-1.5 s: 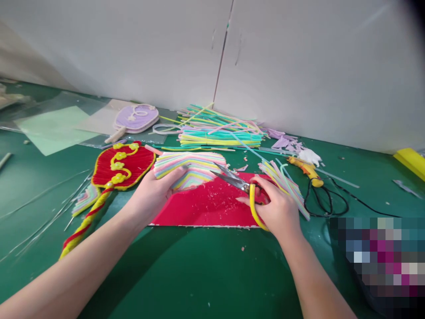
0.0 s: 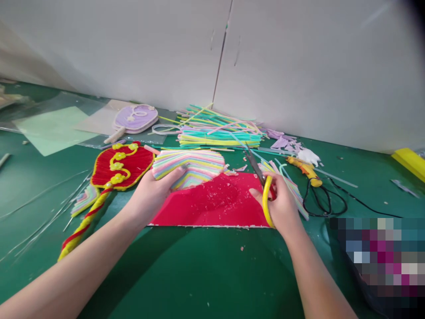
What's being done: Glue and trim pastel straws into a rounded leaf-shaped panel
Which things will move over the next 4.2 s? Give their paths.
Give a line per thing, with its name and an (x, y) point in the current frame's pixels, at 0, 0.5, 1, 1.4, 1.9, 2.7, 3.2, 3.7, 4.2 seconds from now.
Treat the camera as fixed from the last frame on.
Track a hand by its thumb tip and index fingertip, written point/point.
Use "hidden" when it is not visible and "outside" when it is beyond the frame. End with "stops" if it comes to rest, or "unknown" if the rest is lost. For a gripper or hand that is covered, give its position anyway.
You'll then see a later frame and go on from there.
pastel striped leaf-shaped panel: (188, 168) (189, 168) (189, 167) (190, 168) (203, 169) (209, 192) (204, 186) stops
scissors with yellow and red handles: (264, 183) (252, 186) (252, 186) (255, 185) (264, 183) (265, 188) (259, 189) stops
left hand: (188, 167)/(190, 158) (187, 166)/(189, 159) (188, 167)/(190, 158) (189, 168)/(191, 158) (205, 184)/(205, 173) (203, 183)/(203, 181) (198, 178)/(199, 175) (199, 179)/(200, 175) (202, 179)/(201, 176)
right hand: (250, 191)/(261, 178) (245, 192)/(254, 180) (248, 190)/(255, 179) (248, 189)/(256, 180) (249, 188)/(252, 187) (251, 200)/(258, 181) (252, 199)/(260, 181) (252, 197)/(260, 182) (253, 194)/(260, 180)

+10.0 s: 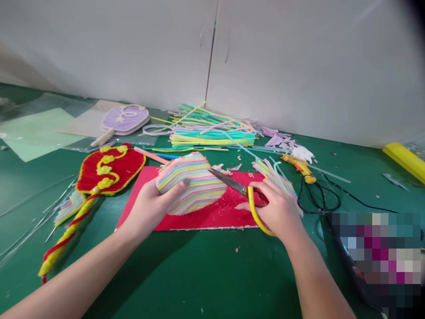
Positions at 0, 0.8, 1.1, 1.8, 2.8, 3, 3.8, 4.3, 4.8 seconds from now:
pastel striped leaf-shaped panel: (192, 183) (192, 184) (191, 183) (193, 185) (195, 190) (195, 191) stops
left hand: (189, 181)/(189, 173) (189, 183)/(190, 174) (190, 183)/(190, 173) (191, 183)/(191, 175) (192, 182)/(193, 179) stops

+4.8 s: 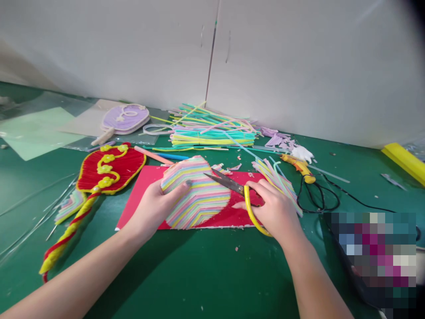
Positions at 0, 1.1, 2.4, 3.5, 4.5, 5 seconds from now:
pastel striped leaf-shaped panel: (196, 192) (194, 191) (195, 191) (195, 193) (193, 195) (188, 198)
scissors with yellow and red handles: (243, 191) (242, 193) (241, 193) (257, 184) (249, 179) (236, 198)
left hand: (191, 181)/(192, 181) (193, 183)/(191, 181) (194, 183)/(192, 181) (185, 179)/(189, 178) (184, 178)/(188, 179) (183, 178)/(183, 184)
right hand: (237, 200)/(247, 185) (236, 206)/(245, 186) (233, 205)/(244, 188) (245, 188)/(252, 183) (248, 188)/(253, 173) (229, 217)/(240, 195)

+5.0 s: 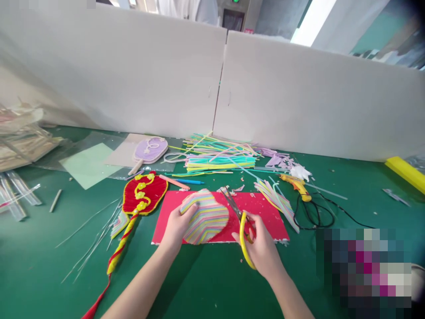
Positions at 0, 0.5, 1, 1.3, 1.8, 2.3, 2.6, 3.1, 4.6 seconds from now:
pastel striped leaf-shaped panel: (204, 217) (208, 221) stops
scissors with yellow and red handles: (241, 217) (235, 225) stops
left hand: (200, 203)/(199, 205) (207, 211)/(204, 212) stops
right hand: (235, 233)/(244, 214) (230, 242)/(240, 226) (229, 240)/(238, 225) stops

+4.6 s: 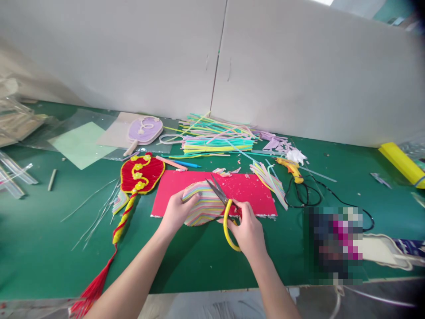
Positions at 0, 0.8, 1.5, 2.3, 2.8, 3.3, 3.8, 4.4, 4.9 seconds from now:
pastel striped leaf-shaped panel: (203, 203) (204, 204) (205, 203) (208, 213) stops
scissors with yellow and red handles: (227, 204) (228, 205) (241, 202) (243, 200) (243, 202) (244, 203) (244, 204) (244, 206) (249, 202)
left hand: (202, 193)/(201, 191) (203, 194)/(202, 191) (203, 194)/(202, 192) (208, 200)/(209, 200) stops
right hand: (225, 215)/(233, 203) (228, 215)/(233, 205) (230, 216)/(242, 202) (246, 213)/(248, 195) (246, 217)/(248, 198) (246, 218)/(248, 198) (247, 219)/(248, 199) (250, 218)/(248, 203) (252, 213)/(253, 201)

